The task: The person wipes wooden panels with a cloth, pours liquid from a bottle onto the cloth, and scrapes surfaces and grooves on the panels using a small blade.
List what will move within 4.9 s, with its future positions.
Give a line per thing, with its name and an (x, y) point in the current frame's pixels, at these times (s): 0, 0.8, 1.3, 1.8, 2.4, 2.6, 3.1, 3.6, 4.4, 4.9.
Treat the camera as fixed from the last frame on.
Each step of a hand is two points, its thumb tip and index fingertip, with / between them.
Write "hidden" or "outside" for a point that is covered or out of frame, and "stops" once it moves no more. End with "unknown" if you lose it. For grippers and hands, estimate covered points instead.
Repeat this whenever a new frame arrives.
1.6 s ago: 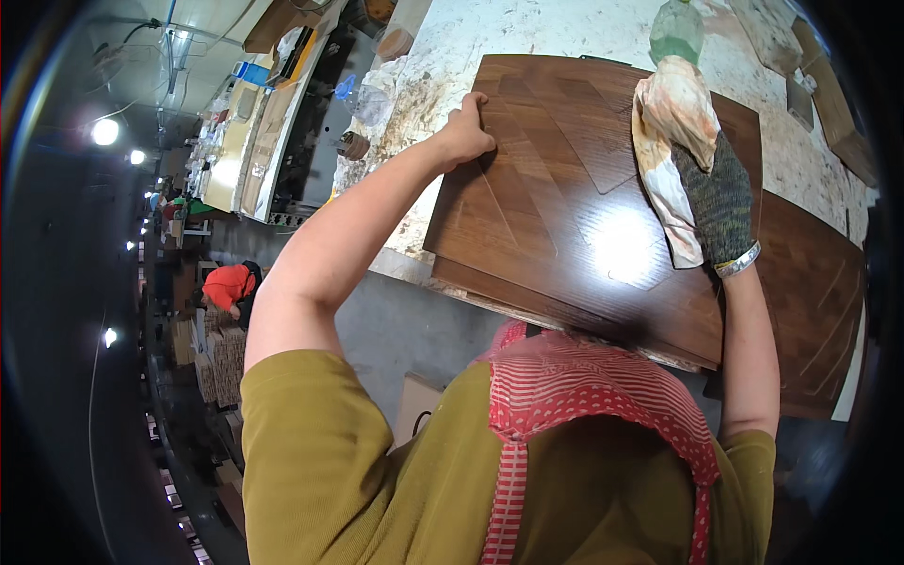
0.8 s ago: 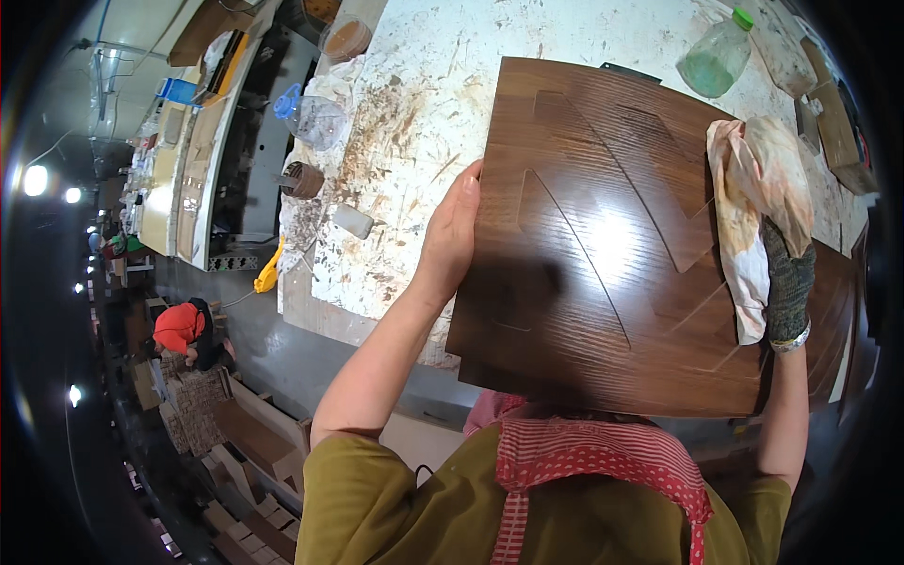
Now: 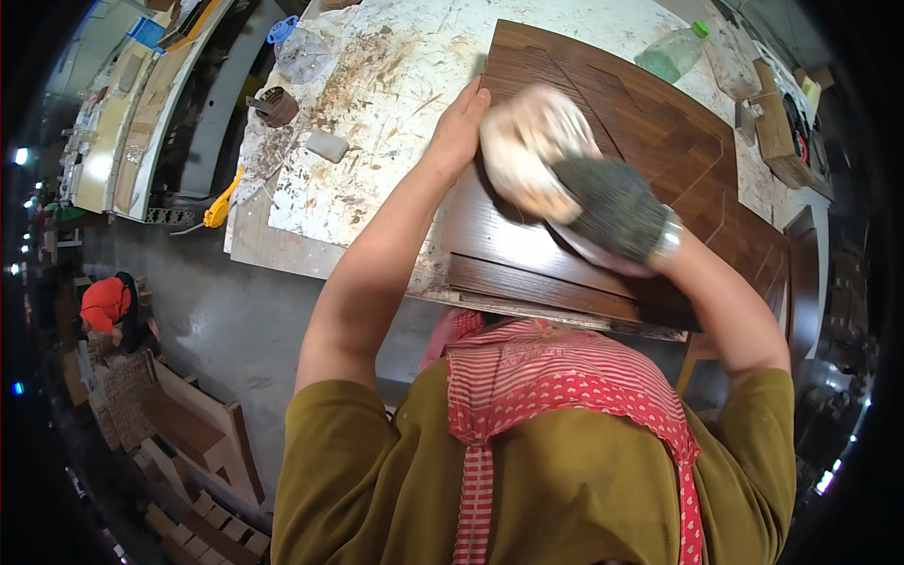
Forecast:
stained white cloth: (534, 148) (573, 138) (750, 144) (767, 183) (655, 234) (708, 199) (667, 91) (734, 272) (752, 323) (779, 407)
grooved wooden panel: (600, 169) (614, 183) (616, 193) (616, 193) (616, 193) (616, 193) (616, 193) (629, 183) (769, 209) (761, 322)
left hand: (484, 92)/(481, 83) (491, 91)/(482, 75) (605, 128)/(614, 87) (610, 140)/(618, 105) (614, 151)/(619, 112) (605, 148)/(611, 111) (579, 133)/(594, 101) (500, 100)/(478, 53) outside (747, 255)/(735, 246)
right hand: (571, 218)/(549, 185) (607, 225)/(604, 182) (744, 181)/(747, 172) (750, 211)/(748, 194) (674, 272)/(683, 252) (721, 230)/(722, 213) (647, 101)/(645, 97) (739, 277)/(733, 278) (758, 332)/(753, 312) (786, 412)/(784, 402)

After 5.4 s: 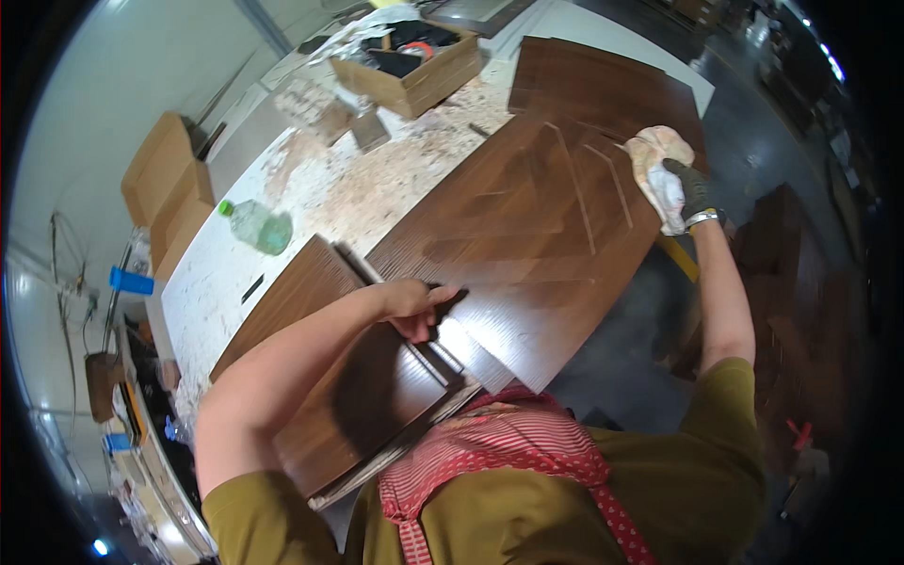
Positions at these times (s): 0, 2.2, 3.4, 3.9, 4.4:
stained white cloth: (658, 169) (245, 400) (271, 310) (261, 327) (257, 315)
grooved wooden panel: (525, 240) (454, 257) stops
plain glossy wooden panel: (339, 374) (288, 404) (308, 395) (304, 396) (303, 400)
left hand: (451, 301)/(432, 320) (193, 370)/(210, 347) (249, 404)/(241, 384) (253, 413)/(251, 400) (299, 456)/(275, 437)
right hand: (666, 159)/(661, 163) (249, 407)/(248, 397) (283, 323)/(273, 298) (281, 341)/(263, 319) (266, 326)/(266, 309)

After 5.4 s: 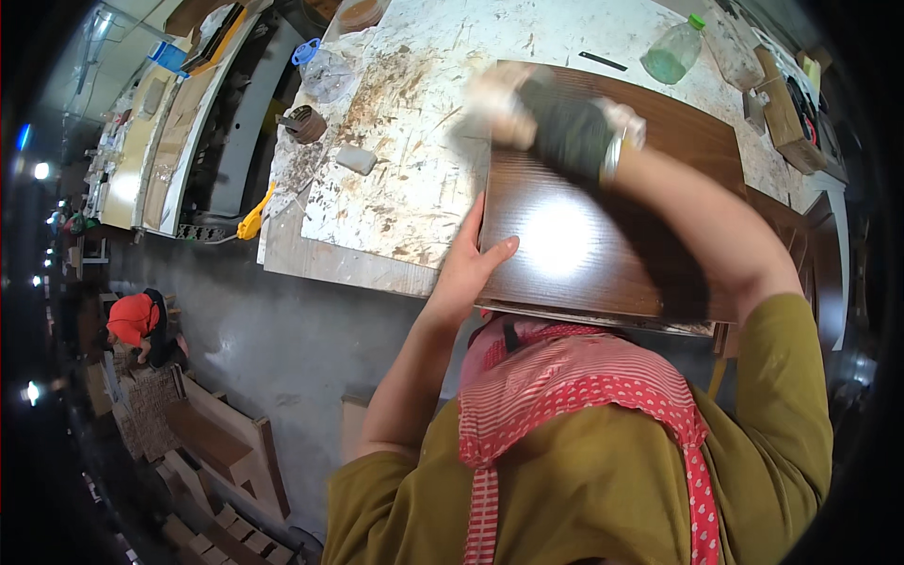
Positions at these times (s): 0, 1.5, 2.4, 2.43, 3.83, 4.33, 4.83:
stained white cloth: (508, 110) (684, 149) (737, 226) (736, 224) (698, 135) stops
plain glossy wooden panel: (610, 198) (598, 211) (598, 211) (598, 211) (589, 209) (585, 206) (596, 211)
left hand: (520, 243)/(496, 197) (485, 106)/(482, 101) (582, 65)/(581, 61) (580, 62)/(580, 59) (434, 259)/(432, 260) (616, 296)/(614, 302) (472, 284)/(468, 287)
right hand: (513, 139)/(499, 131) (694, 177)/(708, 154) (728, 249)/(750, 239) (727, 247)/(750, 236) (705, 158)/(707, 141) (699, 154)/(704, 138) (701, 155)/(704, 134)

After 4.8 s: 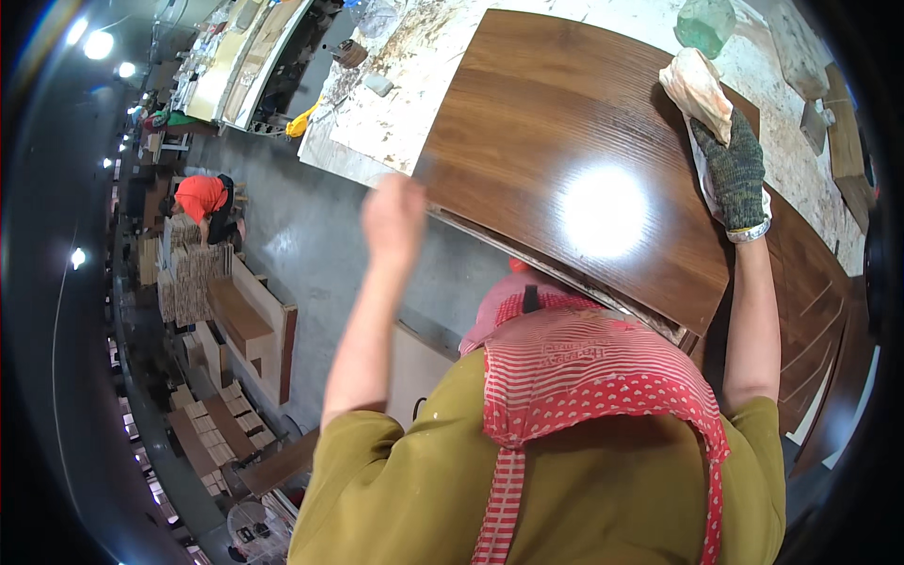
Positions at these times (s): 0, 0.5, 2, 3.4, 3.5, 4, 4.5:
stained white cloth: (698, 96) (695, 94) (700, 105) (778, 313) (771, 331) (764, 351) (761, 348)
small dark blade: hidden (470, 169) (444, 152) (594, 25) (676, 84) (740, 125) (742, 106)
left hand: (415, 187)/(411, 188) (462, 188)/(459, 185) (443, 167)/(437, 167) (567, 40)/(563, 40) (649, 82)/(641, 76) (712, 117)/(707, 110) (715, 99)/(710, 94)
right hand: (701, 122)/(714, 102) (699, 119)/(711, 100) (700, 111)/(690, 71) (793, 321)/(792, 302) (781, 336)/(785, 321) (776, 357)/(775, 339) (770, 356)/(771, 338)

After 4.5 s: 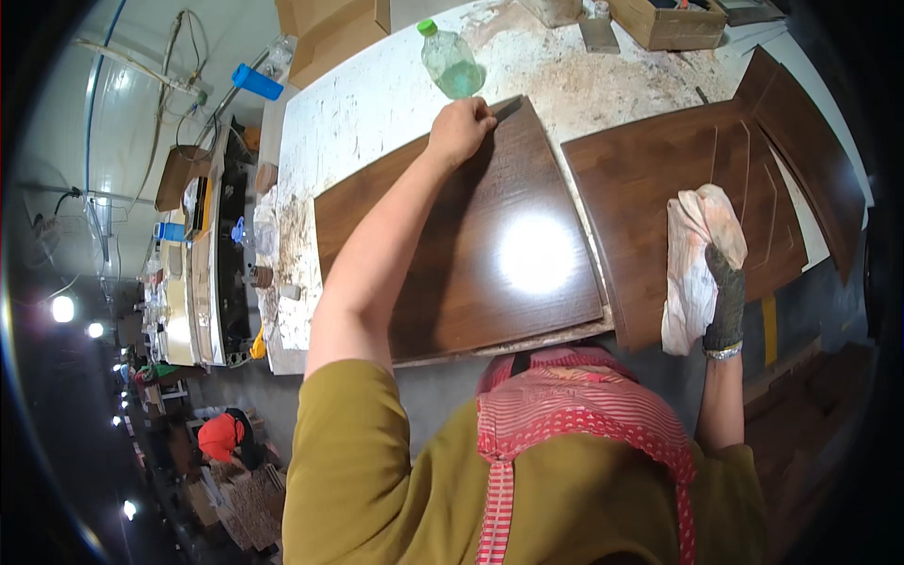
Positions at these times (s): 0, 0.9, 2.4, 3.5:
stained white cloth: (699, 254) (681, 233) (497, 146) (508, 119)
small dark blade: (506, 109) (488, 229) hidden (354, 169)
left hand: (494, 121)/(490, 121) (472, 249)/(466, 249) (428, 334)/(420, 331) (349, 184)/(347, 186)
right hand: (711, 252)/(704, 236) (692, 232)/(686, 213) (503, 165)/(507, 143) (508, 128)/(497, 121)

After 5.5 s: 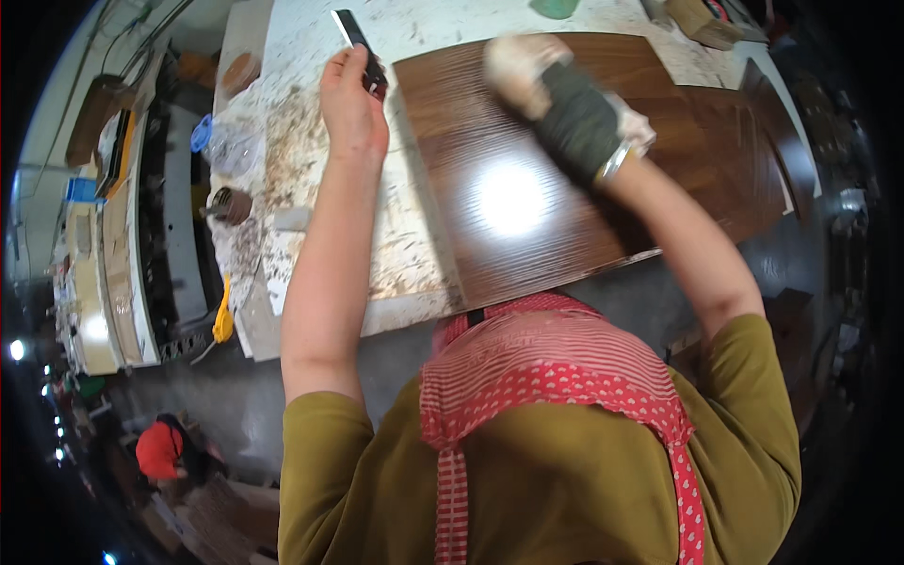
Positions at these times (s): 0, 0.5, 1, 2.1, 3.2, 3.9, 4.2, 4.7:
stained white cloth: (525, 73) (562, 255) (588, 201) (521, 234) (735, 197) (740, 162) (713, 145) (686, 140)
small dark blade: (357, 47) (447, 91) (466, 75) (481, 70) (471, 84) (507, 128) stops
plastic bottle with green cap: (555, 7) (555, 7) (555, 7) (555, 7) (555, 7) (555, 7) outside (649, 47)
left hand: (355, 49)/(360, 49) (436, 93)/(437, 98) (443, 83)/(443, 86) (462, 85)/(458, 87) (447, 92)/(447, 95) (537, 7)/outside outside (637, 56)/(676, 62)
right hand: (484, 206)/(467, 205) (649, 215)/(635, 213) (666, 217)/(665, 190) (597, 237)/(598, 210) (721, 216)/(716, 201) (775, 167)/(749, 140) (751, 143)/(720, 121) (716, 129)/(687, 107)

